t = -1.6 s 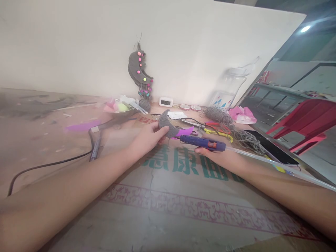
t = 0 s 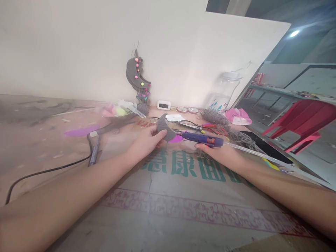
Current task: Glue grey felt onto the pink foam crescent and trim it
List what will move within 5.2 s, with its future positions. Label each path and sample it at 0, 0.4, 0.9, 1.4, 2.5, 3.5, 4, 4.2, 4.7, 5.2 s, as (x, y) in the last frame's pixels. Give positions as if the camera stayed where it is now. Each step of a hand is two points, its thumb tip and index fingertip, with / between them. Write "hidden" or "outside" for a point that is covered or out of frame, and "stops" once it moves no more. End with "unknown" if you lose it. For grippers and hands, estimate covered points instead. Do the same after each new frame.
grey and pink foam crescent: (166, 130) (167, 131) (168, 132) (168, 132) (169, 132) (168, 130) (174, 139) (174, 139) (174, 142) (175, 143)
blue hot glue gun: (204, 139) (207, 130) (196, 106) (178, 106) (186, 110) stops
grey twine strand: hidden hidden (205, 153) (205, 153) (205, 153) (174, 148) (187, 136) (187, 135) (186, 139) (188, 140)
left hand: (166, 131)/(161, 140) (167, 131)/(162, 139) (167, 132)/(162, 140) (168, 132)/(164, 139) (168, 131)/(163, 139) (168, 131)/(164, 135) (174, 141)/(172, 139) (175, 148)/(171, 138) (176, 148)/(171, 142) (175, 149)/(171, 142)
right hand: (195, 144)/(200, 143) (199, 136)/(202, 139) (194, 109)/(191, 117) (175, 107)/(178, 113) (187, 116)/(189, 115) (178, 151)/(177, 154) (188, 137)/(188, 144) (189, 136)/(190, 144) (188, 139)/(186, 142) (187, 140)/(188, 143)

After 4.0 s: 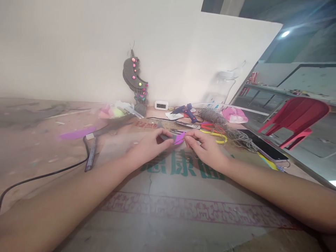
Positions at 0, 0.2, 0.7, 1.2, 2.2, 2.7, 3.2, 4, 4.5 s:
grey and pink foam crescent: (173, 139) (172, 139) (173, 142) (174, 143) (171, 142) (171, 146) (172, 144) (174, 140) (175, 142)
grey twine strand: (185, 136) (186, 135) (185, 139) (186, 139) (186, 135) (201, 140) (182, 146) (182, 140) (183, 140)
left hand: (173, 141)/(170, 139) (174, 148)/(170, 139) (175, 148)/(170, 142) (175, 149)/(170, 142) (169, 136)/(170, 135) (170, 138)/(171, 138) (171, 137)/(172, 135) (173, 146)/(175, 132) (175, 146)/(177, 134)
right hand: (187, 137)/(187, 144) (188, 136)/(189, 144) (187, 139)/(185, 142) (186, 140)/(187, 142) (190, 141)/(182, 136) (201, 134)/(187, 123) (179, 149)/(177, 147) (183, 142)/(182, 144) (183, 142)/(183, 145)

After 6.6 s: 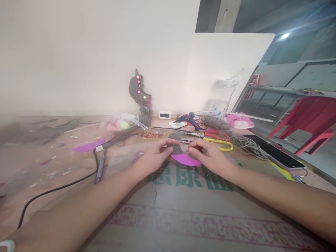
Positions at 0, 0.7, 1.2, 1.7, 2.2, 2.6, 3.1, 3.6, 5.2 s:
grey and pink foam crescent: (177, 151) (177, 144) (178, 146) (178, 146) (176, 145) (173, 143) (173, 146) (176, 149) (172, 145)
grey twine strand: (188, 149) (189, 147) (189, 148) (188, 148) (187, 149) (191, 144) (185, 150) (185, 152) (184, 155)
left hand: (175, 148)/(177, 144) (175, 153)/(177, 140) (175, 148)/(176, 140) (175, 151)/(176, 139) (174, 146)/(175, 135) (173, 144)/(172, 132) (173, 145)/(173, 135) (175, 148)/(176, 137) (170, 141)/(164, 156)
right hand: (189, 148)/(191, 153) (188, 148)/(193, 156) (188, 149)/(192, 156) (188, 149)/(193, 157) (187, 150)/(190, 156) (192, 143)/(192, 150) (186, 155)/(182, 152) (187, 153)/(185, 156) (186, 156)/(187, 155)

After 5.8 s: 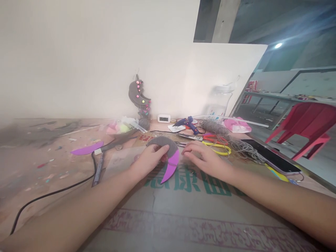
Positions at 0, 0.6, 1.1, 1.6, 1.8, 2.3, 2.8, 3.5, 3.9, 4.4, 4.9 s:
blue hot glue gun: (186, 122) (186, 122) (192, 116) (201, 145) (200, 148) (196, 159) (195, 158) (195, 158) (195, 159) (195, 157) (196, 156)
right hand: (187, 151)/(186, 154) (189, 129)/(191, 125) (189, 122)/(195, 129) (193, 152)/(193, 154) (195, 155)/(194, 158) (190, 166)/(194, 164) (190, 163)/(194, 163) (190, 164)/(195, 163) (189, 164)/(197, 164) (190, 162)/(194, 162) (190, 160)/(193, 159)

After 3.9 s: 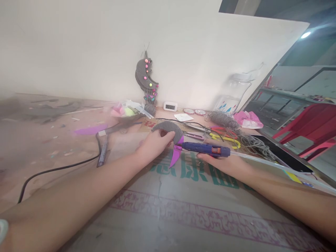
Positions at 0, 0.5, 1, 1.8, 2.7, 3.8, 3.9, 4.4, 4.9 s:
blue hot glue gun: (206, 149) (207, 147) (207, 146) (209, 144) (211, 140) (198, 108) (192, 112) (193, 112) (196, 112)
right hand: (197, 154)/(205, 155) (198, 152)/(202, 152) (199, 151)/(202, 150) (201, 148)/(202, 147) (203, 145)/(206, 146) (196, 112)/(198, 115) (192, 115)/(194, 118) (197, 119)/(198, 118) (186, 172)/(181, 154)

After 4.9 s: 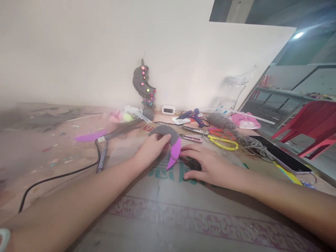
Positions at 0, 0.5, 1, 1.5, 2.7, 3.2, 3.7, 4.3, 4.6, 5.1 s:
grey and pink foam crescent: (174, 137) (174, 138) (174, 137) (173, 137) (178, 143) (181, 146) (181, 144) (182, 147) (181, 145) (183, 144)
grey twine strand: hidden (193, 147) (188, 153) (182, 161) (188, 146) (189, 146) stops
left hand: (170, 135)/(167, 144) (170, 135)/(167, 146) (171, 136)/(167, 146) (170, 135)/(167, 144) (174, 141)/(170, 151) (179, 144)/(171, 154) (177, 141)/(171, 152) (179, 144)/(173, 153) (178, 141)/(173, 154) (180, 140)/(174, 154)
right hand: (184, 175)/(178, 157) (197, 146)/(197, 151) (190, 150)/(185, 136) (185, 165)/(186, 157) (190, 147)/(190, 150) (191, 146)/(191, 149) (192, 145)/(192, 149) (192, 145)/(192, 148) (192, 145)/(191, 149) (199, 137)/(192, 131)

